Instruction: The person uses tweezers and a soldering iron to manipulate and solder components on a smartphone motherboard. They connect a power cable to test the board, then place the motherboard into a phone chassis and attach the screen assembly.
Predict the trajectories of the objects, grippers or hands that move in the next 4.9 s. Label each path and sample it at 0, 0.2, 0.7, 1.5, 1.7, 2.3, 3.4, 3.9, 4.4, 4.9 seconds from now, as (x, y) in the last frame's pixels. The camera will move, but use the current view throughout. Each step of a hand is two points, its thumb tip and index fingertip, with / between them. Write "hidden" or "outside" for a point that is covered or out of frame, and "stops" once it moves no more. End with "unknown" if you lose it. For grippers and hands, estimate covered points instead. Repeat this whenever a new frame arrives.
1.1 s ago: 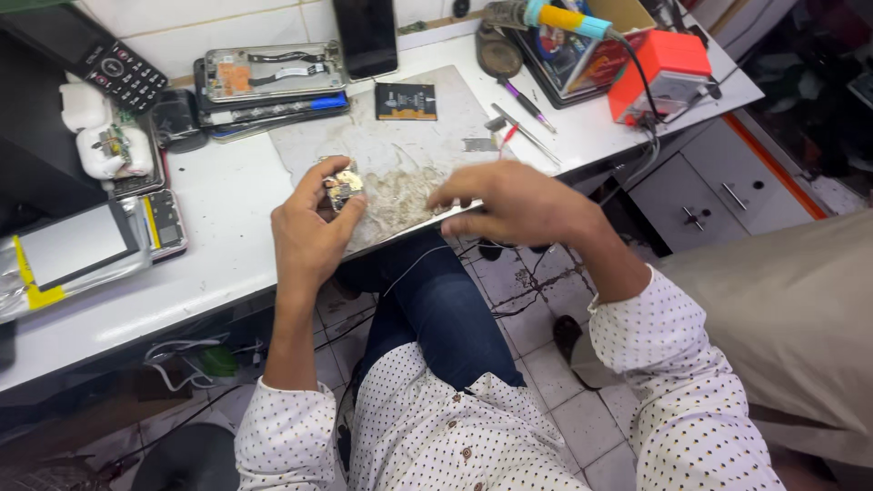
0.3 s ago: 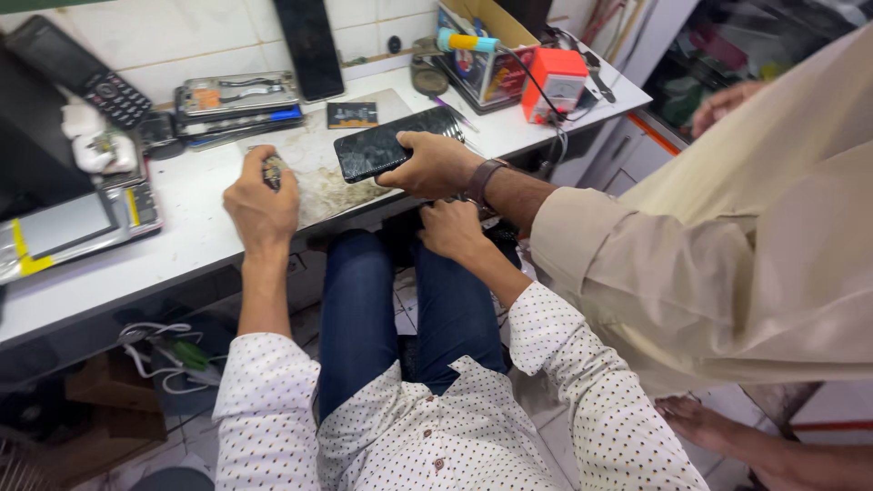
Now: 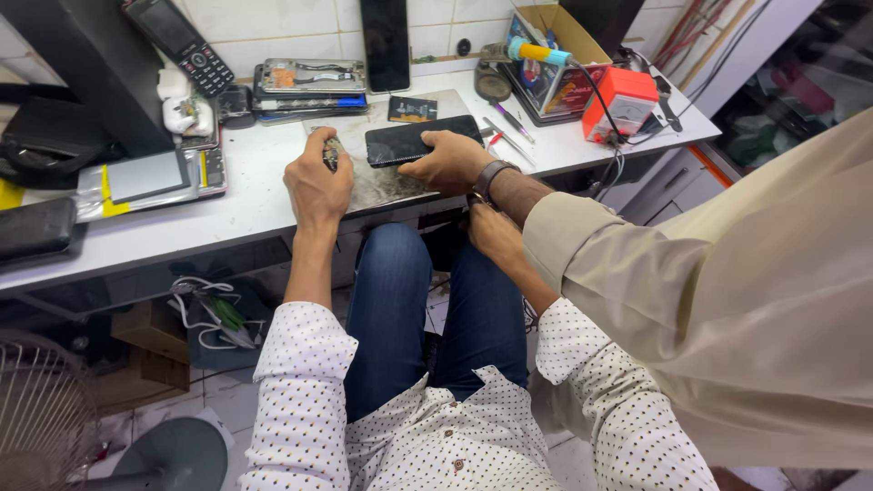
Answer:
small phone motherboard: (331, 153) (335, 160) (336, 166) (331, 181) (301, 188) (300, 192) (290, 190) stops
phone screen assembly with flex cable: (420, 139) (420, 139) (420, 139) (420, 139) (420, 139) (365, 108) (451, 40) (421, 59) (390, 39) (374, 69)
phone chassis frame: hidden hidden hidden (415, 200) (415, 200) (415, 200) (412, 167) (390, 208) (389, 197) (383, 215)
left hand: (342, 151)/(333, 130) (344, 158)/(336, 137) (344, 158)/(334, 137) (345, 164)/(317, 132) (310, 168)/(290, 144) (303, 170)/(280, 145) (388, 157)/(402, 114) (362, 190)/(366, 160) (360, 178)/(356, 151) (363, 178)/(344, 166)
right hand: (443, 149)/(409, 155) (450, 132)/(431, 135) (454, 152)/(437, 158) (431, 174)/(429, 174) (470, 176)/(469, 161) (427, 174)/(402, 133) (509, 99)/(480, 99) (477, 132)/(458, 123) (447, 106)/(426, 117) (406, 122)/(388, 143)

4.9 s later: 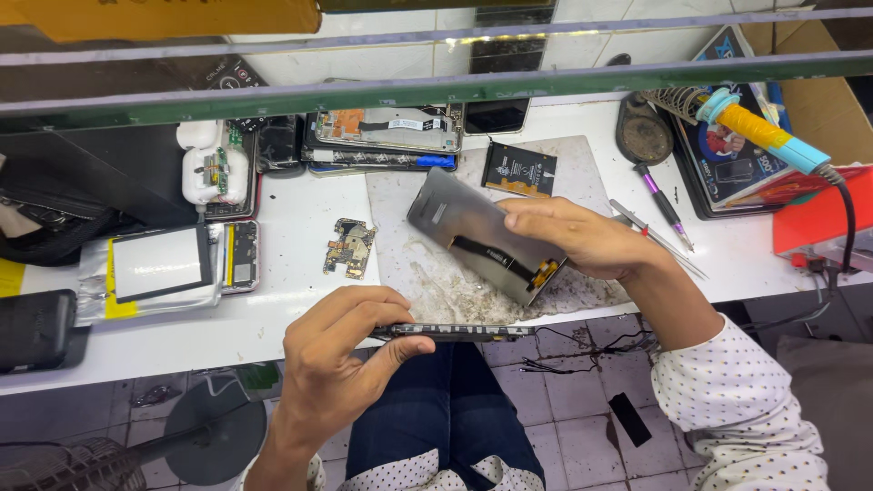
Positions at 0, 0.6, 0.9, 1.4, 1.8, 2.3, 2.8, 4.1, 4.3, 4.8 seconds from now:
phone screen assembly with flex cable: (486, 236) (424, 252) (424, 252) (424, 252) (424, 252) (424, 252) (438, 248) (534, 209) (519, 226) (633, 175)
phone chassis frame: (450, 331) (458, 299) (413, 260) (408, 268) (393, 270) (381, 273) (368, 278) (460, 312) (476, 316) (484, 350)
silver phone battery with yellow strip: hidden (434, 303) (369, 294) (350, 302) (464, 249) (477, 208) (543, 201) stops
left hand: (432, 344)/(407, 319) (424, 288)/(407, 239) (348, 296)/(401, 193) (316, 254)/(397, 202) (302, 258)/(382, 202) (295, 267)/(358, 211) (301, 284)/(340, 222) (458, 282)/(502, 263) (474, 310)/(472, 231) (473, 338)/(517, 321)
right hand: (510, 223)/(476, 226) (489, 272)/(476, 253) (450, 277)/(458, 249) (417, 232)/(425, 231) (521, 172)/(523, 181) (487, 187)/(494, 171) (471, 256)/(483, 228) (565, 232)/(510, 206) (560, 241)/(514, 218) (668, 177)/(589, 170)

